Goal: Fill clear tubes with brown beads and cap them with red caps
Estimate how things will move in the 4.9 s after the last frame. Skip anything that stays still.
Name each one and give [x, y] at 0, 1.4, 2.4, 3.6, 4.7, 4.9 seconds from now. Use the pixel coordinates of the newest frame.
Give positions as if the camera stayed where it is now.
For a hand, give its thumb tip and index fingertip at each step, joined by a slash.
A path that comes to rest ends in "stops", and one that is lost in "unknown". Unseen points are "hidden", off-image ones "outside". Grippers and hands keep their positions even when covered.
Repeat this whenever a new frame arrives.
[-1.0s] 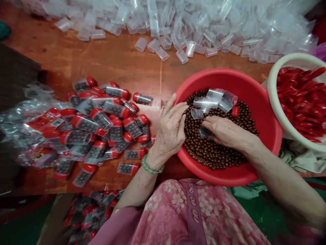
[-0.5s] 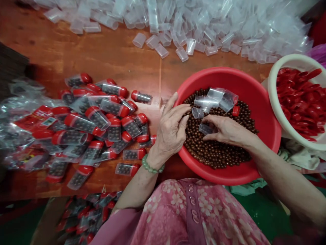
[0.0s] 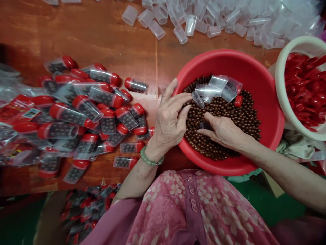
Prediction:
clear plastic tube: [205, 126] [199, 109] [205, 110] [218, 112] [216, 112] [212, 114]
left hand: [188, 106]/[197, 100] [207, 114]/[206, 109] [210, 116]/[213, 109] [223, 122]/[227, 118] [225, 124]/[227, 117] [224, 127]/[224, 121]
right hand: [199, 130]/[204, 125] [186, 139]/[180, 134] [220, 123]/[210, 113] [221, 128]/[222, 98] [224, 124]/[221, 105] [221, 124]/[216, 111]

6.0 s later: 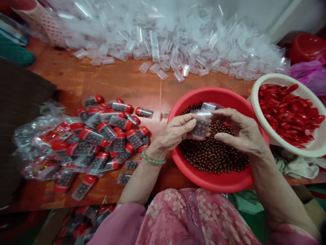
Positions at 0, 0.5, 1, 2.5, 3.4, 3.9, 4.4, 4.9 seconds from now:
clear plastic tube: [200, 126] [204, 129] [203, 128] [196, 121] [188, 116] [190, 121] [191, 121] [198, 126]
red cap: [227, 121] [227, 121] [228, 121] [209, 120] [210, 122] [204, 124] [207, 123] [214, 120]
left hand: [201, 122]/[207, 123] [213, 138]/[212, 131] [209, 130]/[208, 125] [203, 123]/[206, 117] [199, 119]/[196, 116] [206, 123]/[198, 121] [204, 123]/[200, 121] [208, 132]/[209, 130]
right hand: [212, 135]/[210, 115] [234, 123]/[234, 113] [231, 120]/[231, 120] [207, 122]/[207, 116] [212, 124]/[208, 116] [204, 132]/[197, 117] [209, 129]/[200, 119] [213, 124]/[213, 115]

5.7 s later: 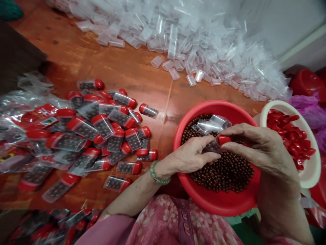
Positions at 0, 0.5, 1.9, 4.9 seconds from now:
clear plastic tube: [213, 146] [211, 146] [209, 141] [64, 163]
red cap: [224, 141] [220, 141] [213, 129] [77, 162]
left hand: [222, 157]/[218, 156] [221, 155]/[216, 157] [219, 134]/[216, 146] [213, 157]/[220, 150]
right hand: [221, 146]/[218, 136] [220, 147]/[213, 137] [197, 152]/[211, 114] [200, 143]/[197, 138]

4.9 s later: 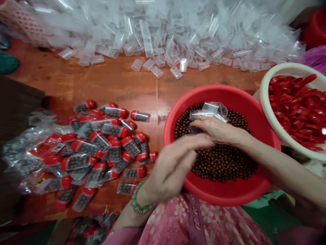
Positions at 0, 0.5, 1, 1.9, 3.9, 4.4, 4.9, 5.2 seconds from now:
clear plastic tube: [196, 128] [198, 137] [201, 149] [208, 139] [208, 141] [209, 141] [206, 139] [210, 147]
red cap: hidden hidden hidden hidden hidden [297, 100] [225, 129] [225, 118]
right hand: [196, 136]/[193, 131] [210, 143]/[203, 144] [201, 161]/[189, 147] [216, 149]/[202, 138] [260, 113]/[263, 109] [296, 105]/[292, 95] [228, 134]/[218, 128] [228, 109]/[217, 97]

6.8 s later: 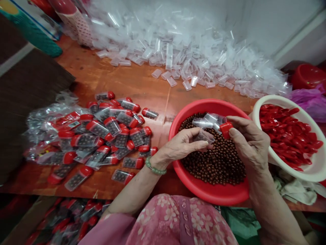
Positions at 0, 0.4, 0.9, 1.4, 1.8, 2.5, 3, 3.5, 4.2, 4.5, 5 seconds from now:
clear plastic tube: [205, 137] [202, 137] [199, 137] [201, 138] [211, 132] [200, 134] [151, 119] hidden hidden hidden hidden
red cap: [226, 129] [210, 133] [208, 132] [205, 129] [217, 122] [204, 126] [151, 111] hidden hidden hidden hidden
left hand: [212, 144]/[212, 141] [212, 144]/[210, 143] [209, 140]/[207, 142] [212, 139]/[207, 142] [201, 125]/[207, 131] [205, 139]/[209, 126] [154, 125]/[153, 115] [177, 135]/[185, 109] [210, 133]/[213, 131] [210, 133]/[213, 128] [238, 147]/[233, 144]
right hand: [227, 130]/[225, 119] [213, 136]/[209, 129] [199, 151]/[202, 127] [197, 143]/[201, 121] [202, 136]/[213, 112] [196, 141]/[200, 116] [242, 131]/[250, 112] [255, 133]/[274, 115] [260, 128]/[260, 126] [267, 132]/[266, 128] [267, 133]/[269, 128]

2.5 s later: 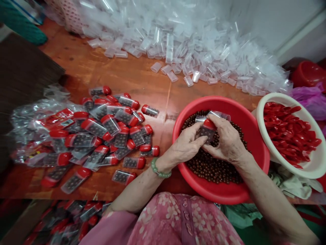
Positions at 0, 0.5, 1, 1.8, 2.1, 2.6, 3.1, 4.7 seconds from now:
clear plastic tube: [206, 133] [154, 118] hidden hidden hidden hidden hidden hidden
red cap: [210, 125] [155, 109] hidden hidden hidden hidden hidden hidden
left hand: [211, 138]/[216, 125] [158, 124]/[156, 113] [182, 134]/[192, 107] [213, 131]/[215, 129] [213, 131]/[215, 126] [241, 145]/[235, 142] [213, 167]/[212, 164] [202, 169]/[203, 168]
right hand: [201, 140]/[207, 115] [248, 130]/[257, 111] [256, 131]/[276, 113] [261, 126]/[261, 124] [268, 130]/[267, 125] [268, 131]/[270, 126] [268, 130]/[273, 126] unknown

